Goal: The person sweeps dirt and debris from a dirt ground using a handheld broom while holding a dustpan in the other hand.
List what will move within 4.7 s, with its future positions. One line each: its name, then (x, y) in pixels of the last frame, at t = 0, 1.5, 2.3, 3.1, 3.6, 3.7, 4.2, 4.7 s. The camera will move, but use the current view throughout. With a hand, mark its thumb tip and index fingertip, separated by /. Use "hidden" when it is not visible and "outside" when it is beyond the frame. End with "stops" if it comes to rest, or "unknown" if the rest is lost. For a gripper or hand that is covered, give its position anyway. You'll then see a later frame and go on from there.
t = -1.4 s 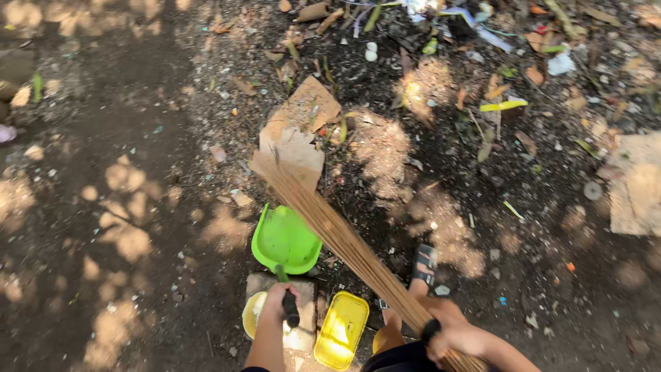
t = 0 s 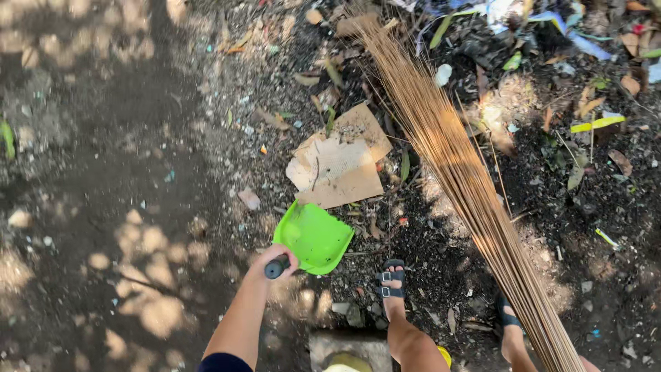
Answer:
brown stick broom: (470, 196) (354, 269) (494, 223) (500, 224) (501, 204) (501, 196) (493, 221) (438, 206)
green dustpan with black handle: (312, 240) (228, 255) (330, 233) (335, 236) (351, 199) (385, 198) (299, 208) (249, 199)
dirty brown cardboard piece: (362, 128) (362, 128) (354, 134) (349, 124) stops
left hand: (292, 245)/(292, 247) (239, 282)/(235, 271) (326, 228)/(324, 227) (323, 228)/(321, 225) (386, 177)/(385, 177) (373, 192)/(372, 192) (296, 222)/(295, 226) (230, 206)/(228, 207)
right hand: (510, 368)/(509, 350) outside/(415, 370) (525, 371)/(515, 342) (558, 367)/(545, 330) (579, 343)/(572, 321) (581, 339)/(579, 314) outside/(548, 347) outside/(430, 363)

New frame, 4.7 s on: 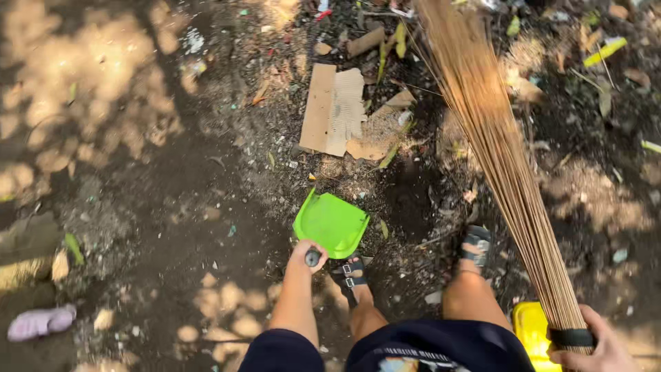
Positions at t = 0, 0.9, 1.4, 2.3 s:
brown stick broom: (508, 170) (476, 198) (492, 174) (511, 153)
green dustpan with black handle: (330, 225) (362, 181) (402, 68) (248, 11)
left hand: (317, 237)/(315, 238) (360, 166)/(362, 163) (401, 52)/(404, 52) (247, 72)/(232, 60)
right hand: (555, 349)/(566, 310) (498, 320)/(517, 297) (504, 305)/(514, 265) (445, 261)/(500, 244)

